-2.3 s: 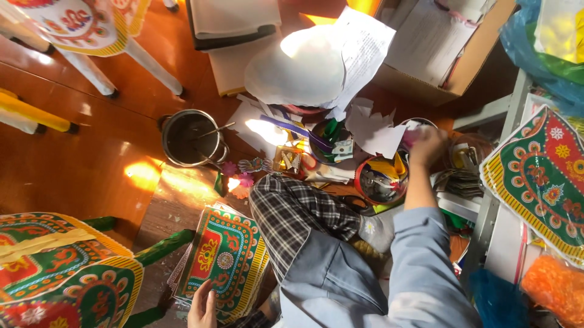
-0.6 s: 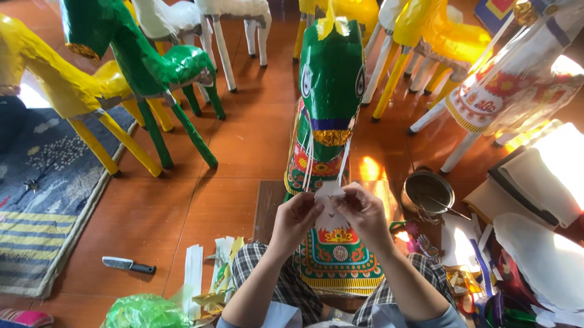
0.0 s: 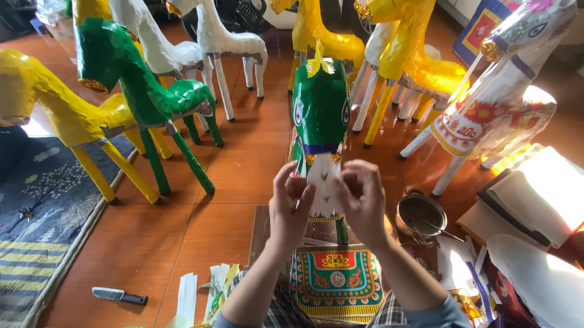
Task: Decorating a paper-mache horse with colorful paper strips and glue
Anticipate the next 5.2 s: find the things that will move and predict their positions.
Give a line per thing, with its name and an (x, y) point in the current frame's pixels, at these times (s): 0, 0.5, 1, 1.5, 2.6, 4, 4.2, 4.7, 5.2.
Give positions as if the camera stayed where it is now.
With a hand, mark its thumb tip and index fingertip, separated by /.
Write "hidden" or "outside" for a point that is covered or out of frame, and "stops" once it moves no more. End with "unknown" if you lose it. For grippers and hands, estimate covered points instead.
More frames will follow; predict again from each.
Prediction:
white jagged paper cutout: (323, 185) (323, 114) (324, 109) (324, 112) (319, 104) (320, 111) stops
left hand: (312, 187)/(298, 163) (310, 120)/(319, 99) (313, 111)/(321, 90) (309, 111)/(313, 81) (307, 160)/(313, 138) (305, 169)/(305, 143) (308, 169)/(304, 137) (315, 170)/(314, 141) (311, 167)/(313, 144)
right hand: (332, 180)/(339, 170) (329, 108)/(329, 104) (329, 101)/(330, 92) (338, 98)/(331, 76) (314, 128)/(311, 99) (348, 167)/(343, 138) (336, 164)/(335, 133) (334, 165)/(332, 134) (343, 162)/(333, 133)

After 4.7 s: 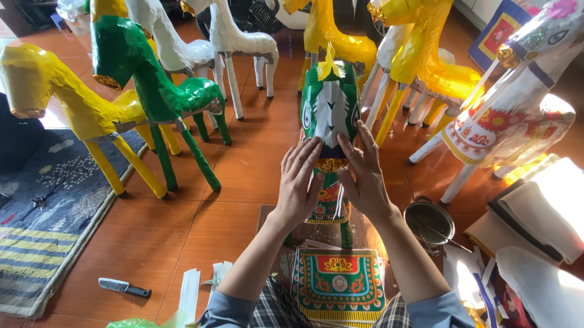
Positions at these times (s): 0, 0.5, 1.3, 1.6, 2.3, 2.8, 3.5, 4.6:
right hand: (341, 168)/(340, 138) (350, 166)/(341, 137) (361, 159)/(347, 142) (345, 145)/(335, 123) (324, 122)/(316, 106) (328, 119)/(320, 95) (360, 168)/(343, 141) (363, 154)/(358, 134)

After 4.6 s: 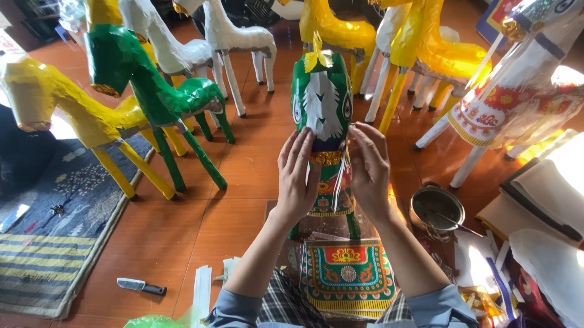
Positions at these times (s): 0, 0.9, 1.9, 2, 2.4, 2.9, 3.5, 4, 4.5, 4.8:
decorated green paper-mache horse: (323, 149) (323, 149) (323, 149) (323, 149) (323, 149) (323, 149) (327, 147) (326, 146) (325, 176) (324, 176)
left hand: (317, 163)/(312, 134) (314, 292)/(318, 283) (354, 293)/(353, 287) (356, 295)/(354, 289) (313, 256)/(314, 252) (287, 173)/(283, 158) (310, 151)/(296, 128) (317, 145)/(302, 125) (319, 202)/(291, 158) (315, 207)/(291, 163)
right hand: (357, 146)/(350, 124) (396, 266)/(398, 272) outside outside outside (474, 299)/(472, 301) unknown

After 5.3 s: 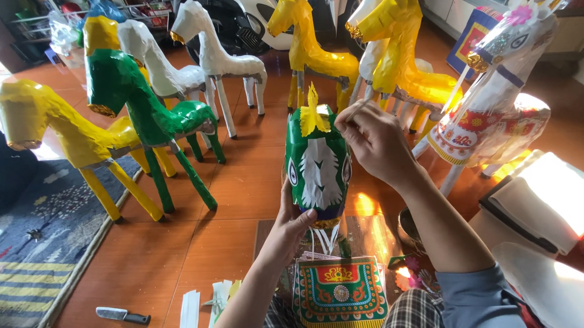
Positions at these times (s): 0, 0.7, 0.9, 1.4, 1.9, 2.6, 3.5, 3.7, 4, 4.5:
decorated green paper-mache horse: (319, 189) (319, 192) (319, 192) (313, 173) (304, 160) stops
thin metal piercing tool: (361, 107) (283, 108) hidden hidden hidden hidden hidden hidden hidden hidden
left hand: (314, 207)/(288, 169) (317, 206)/(289, 168) (316, 203)/(289, 165) (305, 183)/(288, 150) (259, 185)/(261, 176) (333, 296)/(334, 294) (286, 304)/(285, 307) (289, 303)/(288, 302) (286, 296)/(283, 297) (287, 295)/(285, 294)
right hand: (341, 120)/(339, 126) (286, 127)/(288, 127) (287, 131)/(292, 130) (353, 123)/(348, 123) outside (401, 251)/(395, 262) (372, 237)/(367, 225) (369, 235)/(367, 219) (381, 241)/(372, 234) (389, 247)/(381, 239)

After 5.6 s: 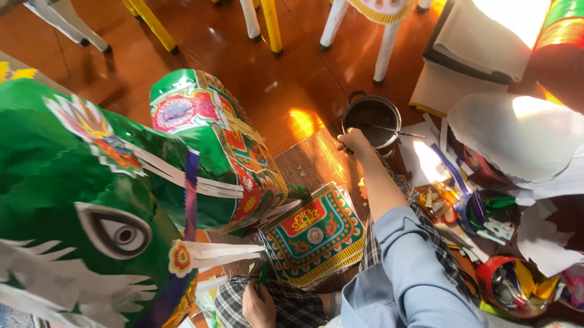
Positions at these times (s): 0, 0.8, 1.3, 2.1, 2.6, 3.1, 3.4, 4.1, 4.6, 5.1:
folded green paper ear: (262, 276) (317, 268) (331, 291) (324, 269) (313, 266) (320, 260) (316, 259) (305, 270) (303, 275) (304, 270)
small bamboo stick: hidden hidden hidden hidden (421, 189) (424, 196) (334, 255) (306, 263) (305, 274) (306, 265)
left hand: (259, 285)/(255, 279) (311, 270)/(318, 268) (328, 299)/(333, 300) (322, 278)/(331, 280) (315, 282)/(324, 271) (326, 278)/(323, 263) (322, 277)/(315, 263) (303, 280)/(305, 273) stops
right hand: (341, 138)/(345, 132) (335, 269)/(323, 269) (347, 289)/(348, 292) (428, 194)/(429, 196) (429, 197)/(428, 199) (412, 198)/(416, 196) (333, 261)/(336, 254) (304, 267)/(306, 264) (303, 271)/(309, 270) (307, 261)/(312, 264)

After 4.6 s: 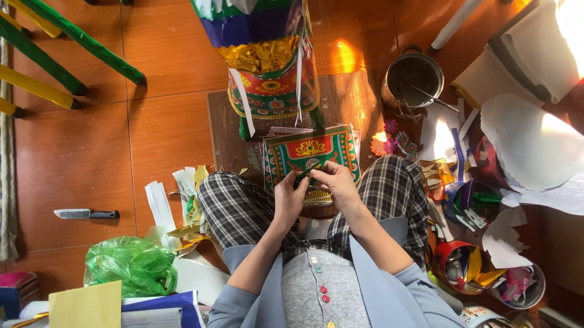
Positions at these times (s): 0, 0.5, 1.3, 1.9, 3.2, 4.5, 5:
folded green paper ear: hidden hidden hidden hidden (496, 201) (312, 177) (312, 190)
left hand: (306, 177)/(308, 176) (304, 179)/(306, 179) (301, 184)/(305, 182) (306, 186)/(309, 183) (325, 180)/(317, 170) (301, 181)/(303, 177) (300, 193)/(304, 188)
right hand: (308, 170)/(314, 172) (313, 165)/(315, 170) (316, 172)/(320, 157) (315, 174)/(322, 153) (506, 212)/(504, 202) (327, 173)/(323, 167) (350, 169)/(334, 165)

